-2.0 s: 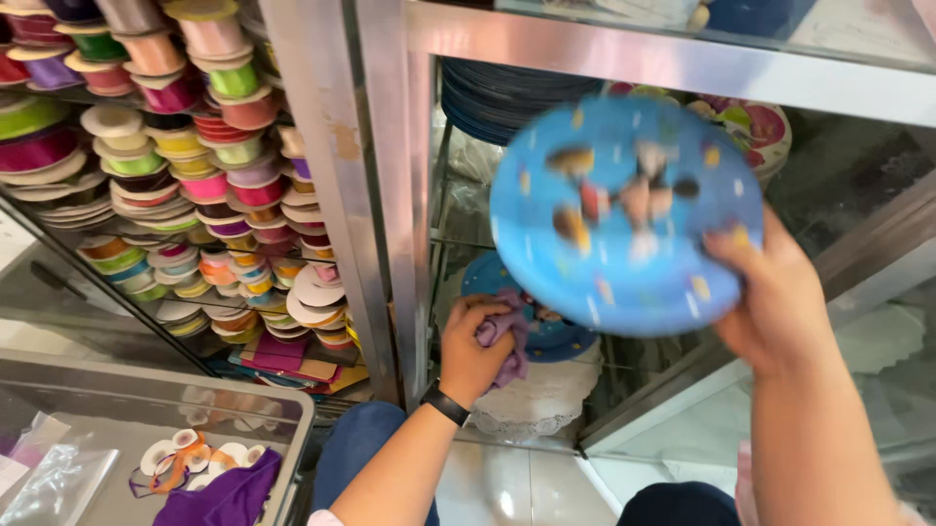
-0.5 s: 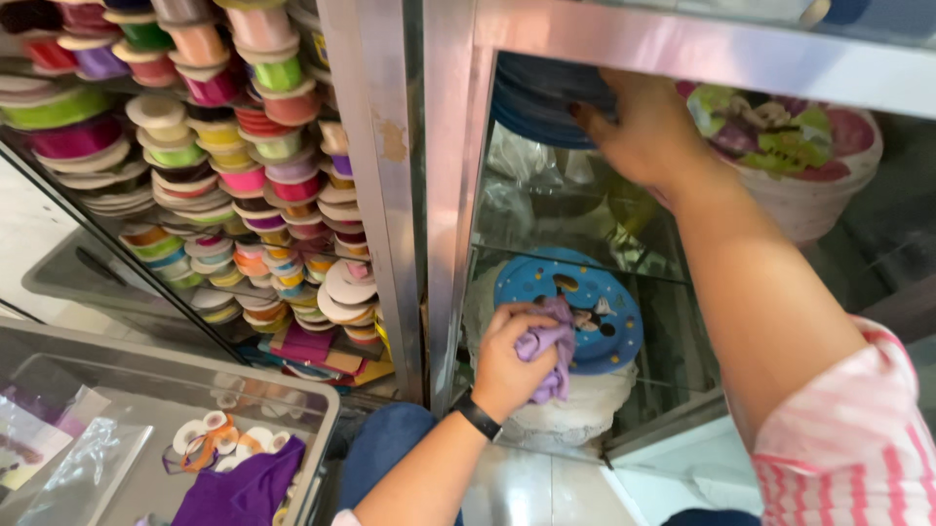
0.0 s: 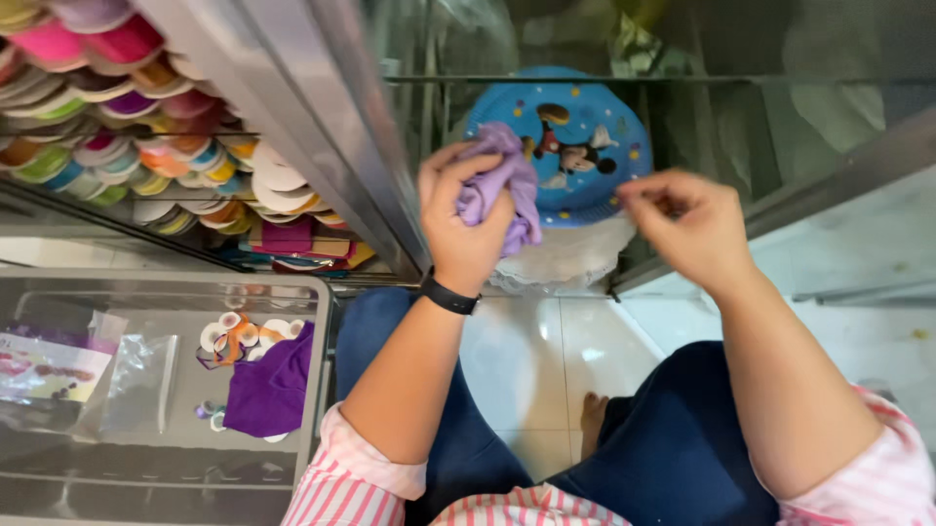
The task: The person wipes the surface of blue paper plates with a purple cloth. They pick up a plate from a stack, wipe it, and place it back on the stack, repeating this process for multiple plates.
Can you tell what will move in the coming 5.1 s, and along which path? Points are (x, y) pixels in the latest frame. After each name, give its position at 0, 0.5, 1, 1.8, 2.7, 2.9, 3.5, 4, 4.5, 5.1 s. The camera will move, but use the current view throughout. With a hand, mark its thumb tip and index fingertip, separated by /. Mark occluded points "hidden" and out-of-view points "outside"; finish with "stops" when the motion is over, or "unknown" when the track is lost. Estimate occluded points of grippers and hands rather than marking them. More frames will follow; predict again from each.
purple cloth: (500, 184) (501, 183) (502, 184) (504, 183) (593, 257) (544, 210) (579, 229) (598, 250) (513, 203) (530, 213)
blue Mickey Mouse paper plate: (557, 150) (557, 150) (561, 151) (610, 201) (574, 231) (576, 249) (541, 248) (546, 217) (733, 208) hidden
left hand: (504, 196)/(497, 167) (497, 187)/(493, 166) (500, 188)/(494, 169) (502, 191)/(498, 169) (602, 280)/(614, 261) (556, 226)/(562, 203) (588, 243)/(600, 215) (609, 276)/(625, 253) (516, 197)/(520, 171) (540, 206)/(543, 184)
right hand: (623, 217)/(621, 205) (585, 235)/(583, 215) (590, 227)/(584, 215) (675, 180)/(736, 129) (661, 188)/(631, 178) (651, 202)/(624, 195) (608, 239)/(584, 208) (630, 219)/(611, 187) (896, 204)/(899, 177) outside

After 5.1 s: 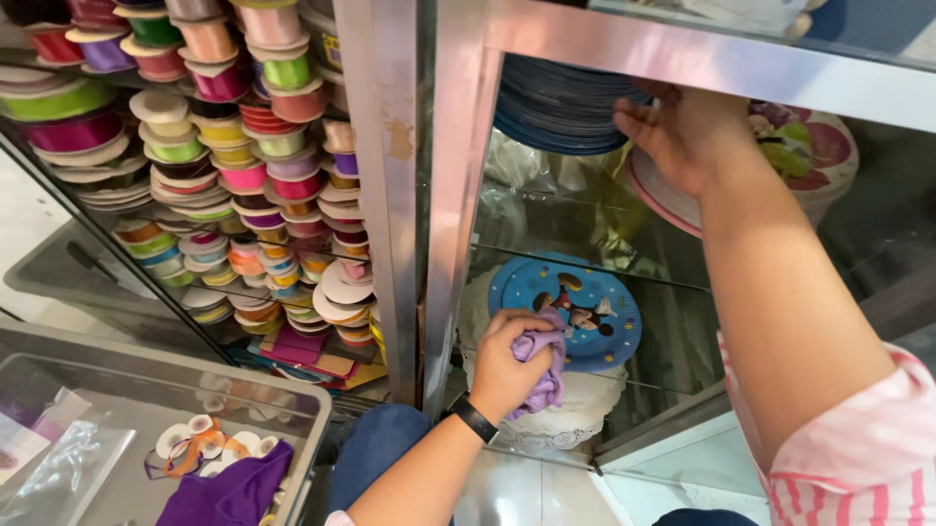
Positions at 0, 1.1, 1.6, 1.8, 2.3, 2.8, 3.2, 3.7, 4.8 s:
purple cloth: (540, 361) (533, 366) (533, 349) (533, 346) (531, 346) (563, 342) (553, 340) (564, 363) (555, 346)
blue Mickey Mouse paper plate: (566, 313) (566, 313) (566, 313) (566, 313) (572, 326) (550, 383) (557, 367) (589, 361) (594, 367)
left hand: (548, 357)/(552, 339) (539, 359)/(544, 341) (532, 347)/(535, 326) (531, 345)/(533, 327) (533, 343)/(532, 326) (568, 362)/(557, 314) (560, 363)/(564, 321) (562, 388)/(577, 355) (554, 372)/(567, 333)
right hand: (684, 78)/(651, 69) (582, 171)/(586, 114) (589, 389)/(584, 365) (593, 380)/(584, 367) (621, 349)/(655, 332) (604, 392)/(591, 345) (613, 360)/(593, 342) (650, 351)/(630, 339) (648, 351)/(630, 341)

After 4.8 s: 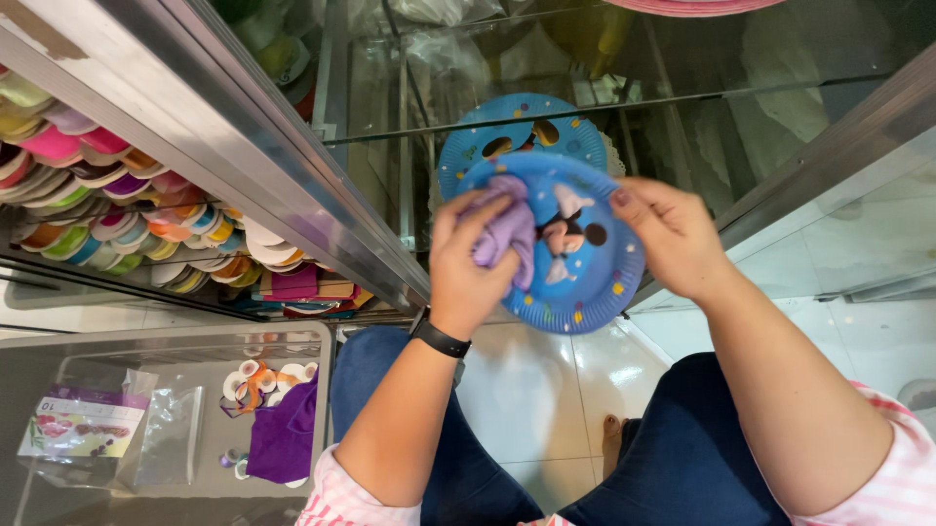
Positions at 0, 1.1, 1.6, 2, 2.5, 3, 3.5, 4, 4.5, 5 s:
purple cloth: (503, 226) (536, 258) (470, 226) (476, 227) (471, 237) (476, 237) (469, 231) stops
blue Mickey Mouse paper plate: (550, 241) (551, 271) (636, 302) outside outside outside hidden hidden hidden hidden
left hand: (511, 256)/(512, 208) (532, 279)/(537, 234) (471, 236)/(460, 197) (479, 239)/(468, 199) (475, 242)/(464, 204) (477, 245)/(468, 207) (472, 241)/(453, 201) (475, 237)/(459, 201) stops
right hand: (614, 202)/(592, 194) (607, 220)/(582, 213) (713, 230)/(690, 225) outside outside outside (562, 241)/(541, 247) (564, 245)/(549, 236) stops

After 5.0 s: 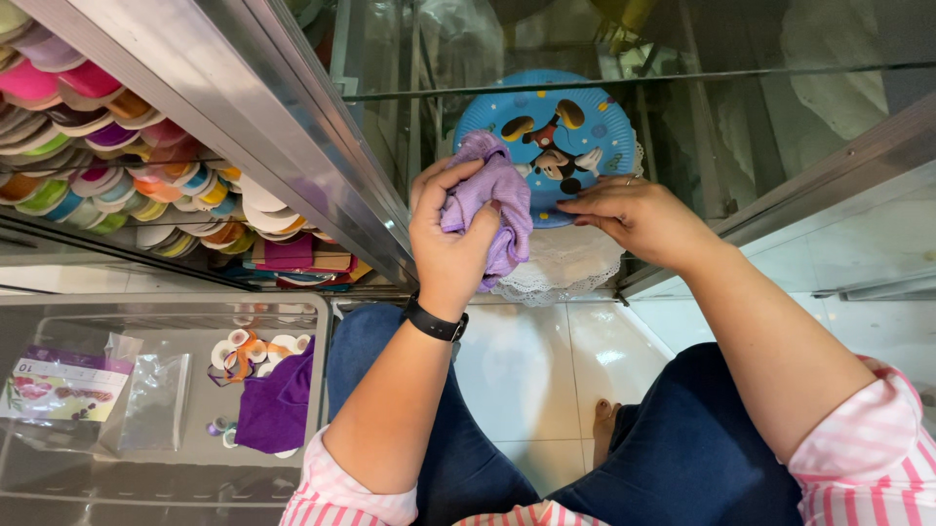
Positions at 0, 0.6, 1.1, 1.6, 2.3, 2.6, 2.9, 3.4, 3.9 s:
purple cloth: (488, 203) (489, 204) (496, 206) (518, 215) (507, 212) (583, 272) (514, 216) (569, 265) (524, 220)
blue Mickey Mouse paper plate: (544, 149) (551, 161) (572, 190) (529, 225) (540, 254) (561, 214) (563, 236) (573, 228) (544, 246)
left hand: (493, 213)/(477, 173) (493, 212)/(477, 172) (501, 218)/(491, 176) (531, 232)/(526, 185) (521, 231)/(509, 183) (582, 298)/(608, 254) (525, 233)/(525, 185) (569, 293)/(592, 254) (531, 236)/(532, 186)
right hand: (577, 227)/(561, 213) (622, 175)/(668, 126) (641, 195)/(623, 160) (603, 220)/(582, 231) (611, 218)/(605, 265) (657, 199)/(658, 246) (650, 204)/(650, 251) (662, 191)/(652, 233) (616, 218)/(620, 262)

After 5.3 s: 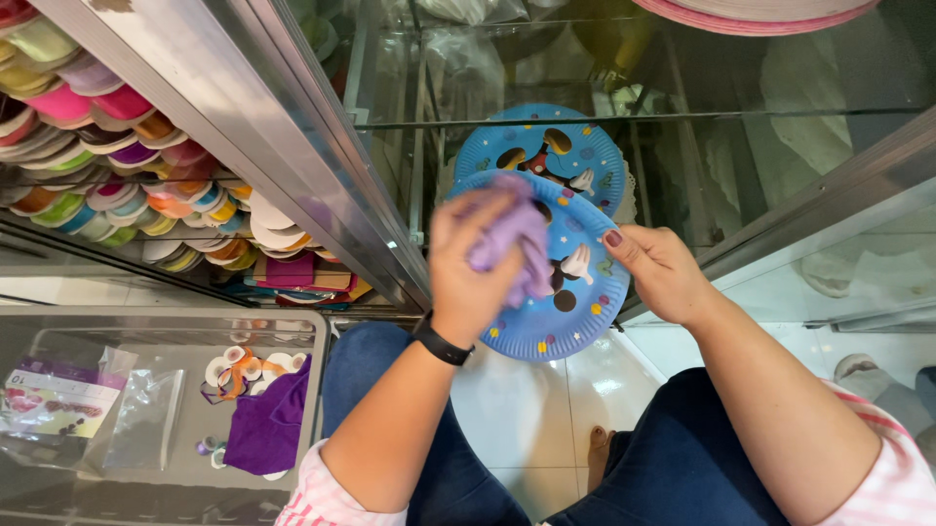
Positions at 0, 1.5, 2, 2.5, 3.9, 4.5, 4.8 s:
purple cloth: (512, 237) (502, 240) (497, 244) (485, 228) (484, 232) (562, 268) (512, 235)
blue Mickey Mouse paper plate: (540, 165) (540, 165) (540, 165) (540, 165) (569, 194) (536, 228) (553, 269)
left hand: (517, 254)/(509, 207) (501, 240)/(499, 207) (500, 245)/(487, 207) (485, 233)/(471, 202) (485, 232)/(471, 201) (564, 283)/(561, 243) (522, 249)/(515, 212)
right hand: (608, 242)/(609, 283) outside (498, 139)/(470, 122) (573, 265)/(562, 235) (634, 206)/(660, 187) (597, 231)/(578, 244) (607, 240)/(576, 261)

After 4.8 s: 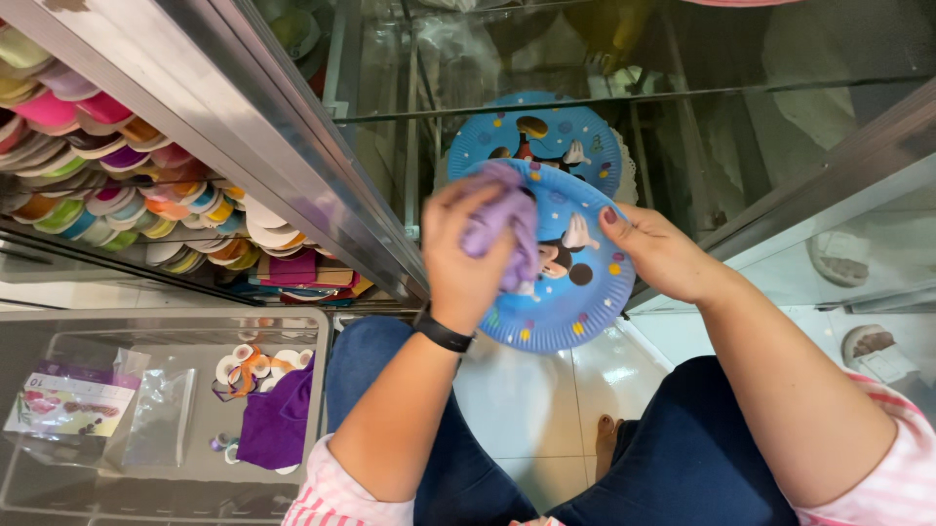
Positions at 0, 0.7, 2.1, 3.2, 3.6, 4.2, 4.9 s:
purple cloth: (500, 222) (520, 244) (496, 230) (534, 255) (543, 268) (560, 270) (451, 227)
blue Mickey Mouse paper plate: (544, 256) (572, 254) (532, 264) (505, 267) (564, 203) (541, 272) (676, 237)
left hand: (511, 236)/(502, 199) (529, 262)/(532, 226) (503, 241)/(495, 196) (542, 272)/(537, 225) (549, 288)/(556, 246) (561, 292)/(574, 250) (485, 224)/(481, 195)
right hand: (597, 224)/(567, 247) (640, 201)/(635, 248) (600, 220)/(578, 254) (576, 228)/(567, 261) (659, 171)/(641, 213) (603, 224)/(596, 255) (837, 132)/(813, 126)

